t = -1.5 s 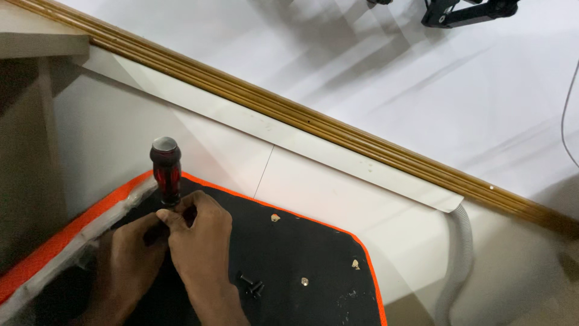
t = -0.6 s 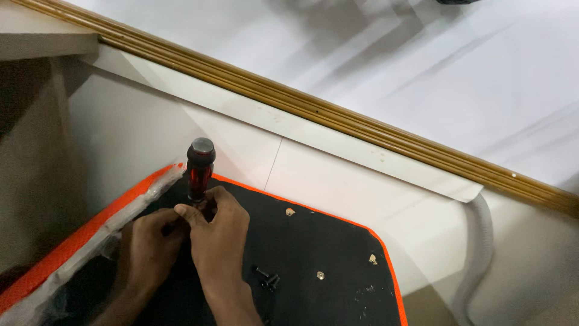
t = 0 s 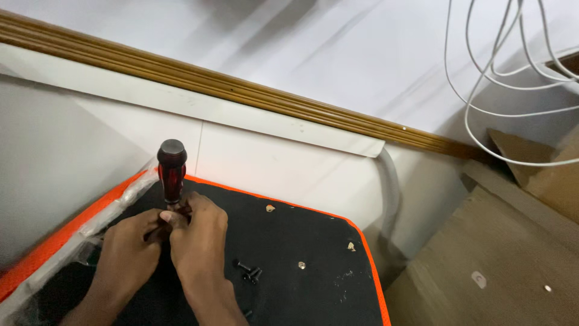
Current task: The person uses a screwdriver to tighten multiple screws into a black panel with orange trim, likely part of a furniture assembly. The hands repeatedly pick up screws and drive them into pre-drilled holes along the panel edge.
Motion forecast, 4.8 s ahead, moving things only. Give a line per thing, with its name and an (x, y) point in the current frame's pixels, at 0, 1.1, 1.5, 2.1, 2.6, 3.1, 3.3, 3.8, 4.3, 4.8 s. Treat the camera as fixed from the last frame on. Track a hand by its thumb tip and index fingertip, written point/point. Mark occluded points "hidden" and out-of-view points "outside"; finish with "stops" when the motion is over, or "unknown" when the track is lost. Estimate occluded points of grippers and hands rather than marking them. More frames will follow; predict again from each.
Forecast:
red and black screwdriver: (172, 177) (184, 180) (207, 183) (210, 177) (210, 182) (200, 174) (192, 171) (199, 162) (211, 158) (199, 158)
left hand: (160, 230)/(169, 219) (177, 231)/(182, 217) (177, 226)/(177, 224) (189, 230)/(193, 224) (194, 233)/(202, 226) (192, 233)/(201, 229) (192, 232)/(198, 230) (196, 229)/(202, 216) (186, 219)/(192, 216) (179, 225)/(186, 212)
right hand: (165, 213)/(174, 213) (166, 210)/(181, 214) (170, 213)/(189, 218) (188, 208)/(198, 211) (204, 215)/(203, 212) (199, 211)/(203, 212) (198, 213)/(204, 211) (194, 208)/(204, 209) (194, 200)/(202, 198) (184, 202)/(193, 201)

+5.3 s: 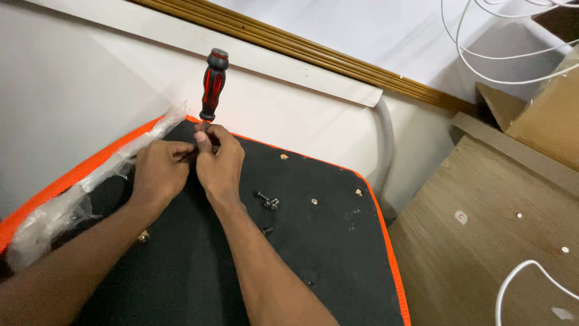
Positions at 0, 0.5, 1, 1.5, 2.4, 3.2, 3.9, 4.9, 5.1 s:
red and black screwdriver: (213, 92) (200, 92) (196, 90) (192, 94) (210, 96) (212, 99) (235, 107) (215, 106) (220, 105)
left hand: (191, 152)/(190, 153) (186, 156)/(183, 158) (182, 155)/(191, 149) (183, 152)/(187, 151) (190, 162)/(187, 157) (208, 156)/(214, 156) (207, 163)/(216, 161) (209, 160)/(216, 157) (208, 161)/(208, 166)
right hand: (198, 133)/(200, 128) (184, 133)/(200, 139) (193, 133)/(195, 128) (188, 134)/(191, 128) (187, 136)/(198, 141) (220, 140)/(222, 132) (220, 140)/(227, 142) (224, 144)/(226, 131) (222, 143)/(225, 136)

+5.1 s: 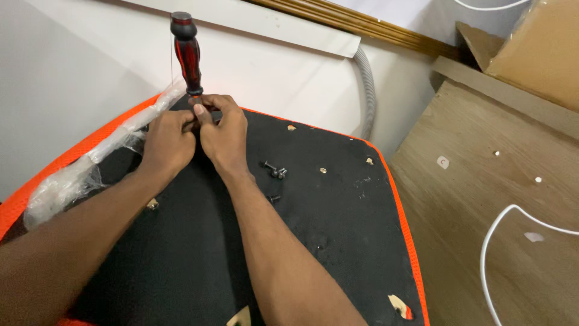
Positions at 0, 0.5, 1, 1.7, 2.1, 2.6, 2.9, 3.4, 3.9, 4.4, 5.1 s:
red and black screwdriver: (189, 63) (205, 66) (206, 70) (201, 73) (209, 78) (189, 65) (201, 67) (194, 65) (196, 68) (298, 106) (301, 114)
black metal screw: (269, 166) (269, 166) (269, 166) (269, 166) (269, 166) (269, 166) (269, 166) (269, 166) (269, 166) (269, 166) (187, 153)
black metal screw: (275, 173) (275, 173) (275, 173) (275, 173) (275, 173) (275, 173) (275, 173) (275, 173) (275, 173) (275, 173) (193, 158)
left hand: (186, 129)/(187, 134) (191, 122)/(195, 126) (200, 129)/(205, 124) (202, 122)/(199, 126) (204, 120)/(199, 119) (199, 110)/(201, 111) (194, 124)/(203, 120) (200, 116)/(199, 118) (195, 120)/(195, 125) (222, 142)/(214, 130) (185, 156)/(186, 149)
right hand: (198, 107)/(200, 99) (195, 104)/(207, 106) (198, 93)/(206, 84) (198, 96)/(210, 77) (189, 99)/(217, 95) (196, 98)/(202, 83) (197, 95)/(201, 71) (187, 85)/(203, 80) (181, 91)/(201, 85) (281, 96)/(287, 99) (297, 100)/(294, 107)

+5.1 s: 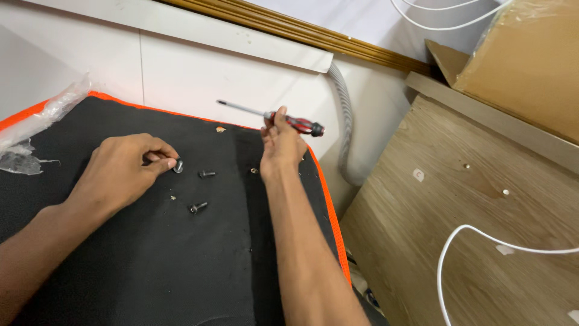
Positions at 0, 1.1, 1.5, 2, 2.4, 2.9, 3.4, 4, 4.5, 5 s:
red and black screwdriver: (285, 121) (268, 135) (272, 122) (237, 76) (217, 55) (211, 49) (213, 53) (223, 47) (203, 54) (213, 54)
black metal screw: (172, 162) (200, 118) (201, 119) (201, 118) hidden hidden hidden hidden (202, 120) hidden
black metal screw: (178, 167) (151, 219) stops
left hand: (171, 164)/(171, 157) (200, 121)/(199, 118) (202, 126)/(201, 116) (203, 125)/(201, 115) (202, 125)/(200, 116) (205, 125)/(199, 117) (199, 117)/(203, 113) (204, 118)/(202, 115) (209, 129)/(197, 123) (206, 125)/(201, 119)
right hand: (281, 108)/(279, 115) (267, 125)/(262, 129) (259, 108)/(263, 112) (213, 77)/(233, 76) (199, 65)/(210, 60) (188, 61)/(213, 61) (182, 57)/(210, 61) (213, 61)/(215, 48) (205, 70)/(194, 51) (191, 69)/(217, 68)

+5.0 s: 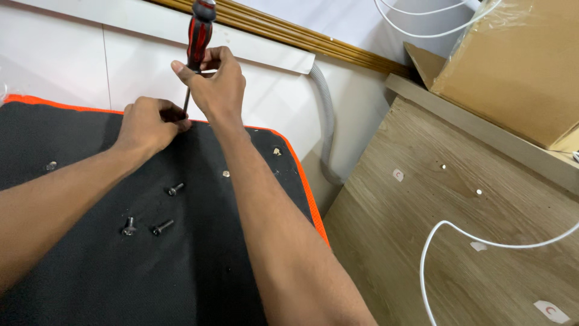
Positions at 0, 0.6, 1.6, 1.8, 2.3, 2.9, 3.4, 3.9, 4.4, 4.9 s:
red and black screwdriver: (196, 50) (200, 47) (265, 123) (265, 123) (265, 123) (267, 123) (265, 123) (265, 123) (240, 91) (221, 75)
left hand: (188, 125)/(182, 118) (185, 124)/(186, 119) (189, 129)/(194, 120) (192, 127)/(195, 121) (188, 130)/(186, 120) (193, 129)/(203, 112) (188, 122)/(173, 115) (190, 130)/(191, 125) (168, 118)/(180, 114) (163, 119)/(178, 113)
right hand: (173, 65)/(200, 65) (171, 58)/(197, 64) (244, 117)/(249, 128) (245, 118)/(250, 126) (243, 118)/(248, 128) (243, 118)/(249, 129) (242, 120)/(247, 129) (240, 120)/(246, 130) (213, 94)/(228, 96) (191, 82)/(208, 87)

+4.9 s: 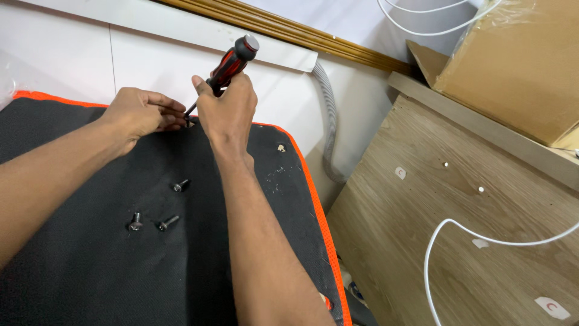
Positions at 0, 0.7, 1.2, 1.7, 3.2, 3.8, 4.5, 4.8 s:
red and black screwdriver: (225, 72) (202, 48) (200, 49) (186, 45) (198, 48) (186, 46) (199, 48) (193, 49)
left hand: (167, 116)/(183, 110) (189, 108)/(186, 106) (175, 101)/(189, 100) (180, 101)/(185, 97) (183, 98)/(190, 96) (180, 102)/(183, 99) (182, 108)/(183, 103) (166, 111)/(179, 106)
right hand: (196, 79)/(212, 84) (162, 62)/(199, 69) (180, 57)/(181, 46) (169, 59)/(182, 56) (183, 74)/(192, 61) (179, 80)/(187, 73) (178, 84)/(191, 87) (169, 80)/(178, 84)

